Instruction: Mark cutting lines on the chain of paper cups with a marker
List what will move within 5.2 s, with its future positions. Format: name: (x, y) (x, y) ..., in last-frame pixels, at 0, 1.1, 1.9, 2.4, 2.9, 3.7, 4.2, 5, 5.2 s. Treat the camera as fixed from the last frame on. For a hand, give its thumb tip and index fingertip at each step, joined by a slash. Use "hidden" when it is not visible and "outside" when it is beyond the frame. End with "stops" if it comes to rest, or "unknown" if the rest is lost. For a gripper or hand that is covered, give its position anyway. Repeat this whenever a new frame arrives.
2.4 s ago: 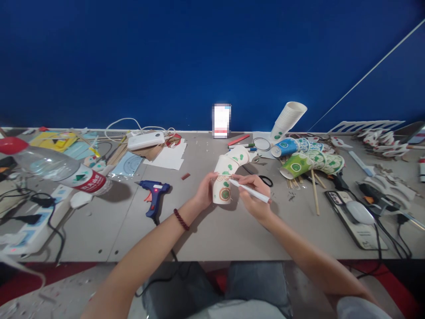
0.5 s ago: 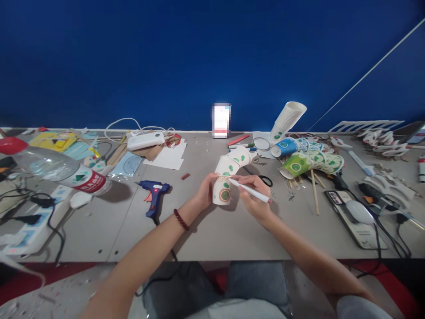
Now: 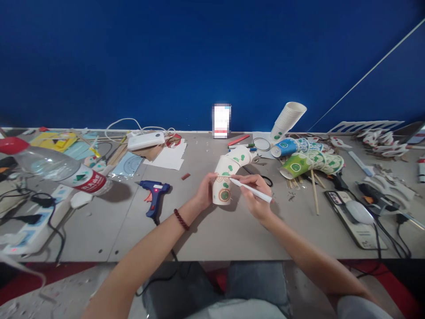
chain of white paper cups: (226, 172) (230, 172) (223, 168) (223, 168) (219, 166) (235, 174) (237, 176) (236, 172) (236, 171)
white marker: (252, 190) (249, 195) (254, 191) (251, 192) (256, 187) (263, 180) (266, 174) stops
left hand: (219, 173)/(226, 176) (224, 172)/(230, 176) (216, 168)/(222, 173) (218, 169)/(224, 172) (212, 167)/(219, 169) (234, 184)/(232, 175) (238, 188)/(232, 171) (242, 198)/(226, 171) (241, 196)/(225, 171)

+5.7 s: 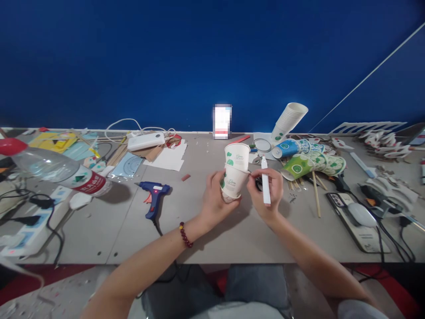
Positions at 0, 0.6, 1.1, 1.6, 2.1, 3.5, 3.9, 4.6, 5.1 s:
chain of white paper cups: (234, 172) (226, 170) (217, 166) (218, 166) (231, 172) (227, 170) (214, 164) (217, 166) (221, 168)
white marker: (266, 181) (271, 175) (280, 166) (279, 165) (262, 183) (271, 172) (285, 163) (260, 182) (250, 197)
left hand: (238, 198)/(225, 171) (230, 183)/(216, 166) (206, 168)/(212, 167) (210, 171)/(210, 166) (237, 194)/(221, 168) (229, 185)/(215, 166) (204, 168)/(214, 164) (204, 166)/(219, 168) (211, 168)/(222, 171)
right hand: (252, 177)/(257, 174) (258, 171)/(264, 167) (270, 163)/(279, 160) (269, 161)/(275, 157) (247, 180)/(254, 177) (258, 169)/(265, 166) (273, 159)/(281, 155) (251, 183)/(249, 176) (243, 196)/(236, 184)

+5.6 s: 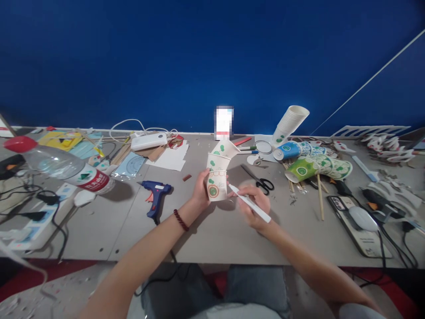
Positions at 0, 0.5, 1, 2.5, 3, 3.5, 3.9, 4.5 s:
white marker: (250, 203) (268, 185) (273, 190) (271, 183) (268, 182) (263, 183) (259, 182) (255, 182)
left hand: (211, 167)/(222, 171) (218, 170)/(214, 166) (242, 187)/(242, 170) (209, 268)/(215, 265) unknown
right hand: (240, 198)/(239, 194) (260, 179)/(258, 176) (262, 185)/(262, 179) (260, 179)/(261, 171) (257, 173)/(257, 171) (247, 176)/(250, 173) (242, 180)/(248, 173) (239, 184)/(243, 175)

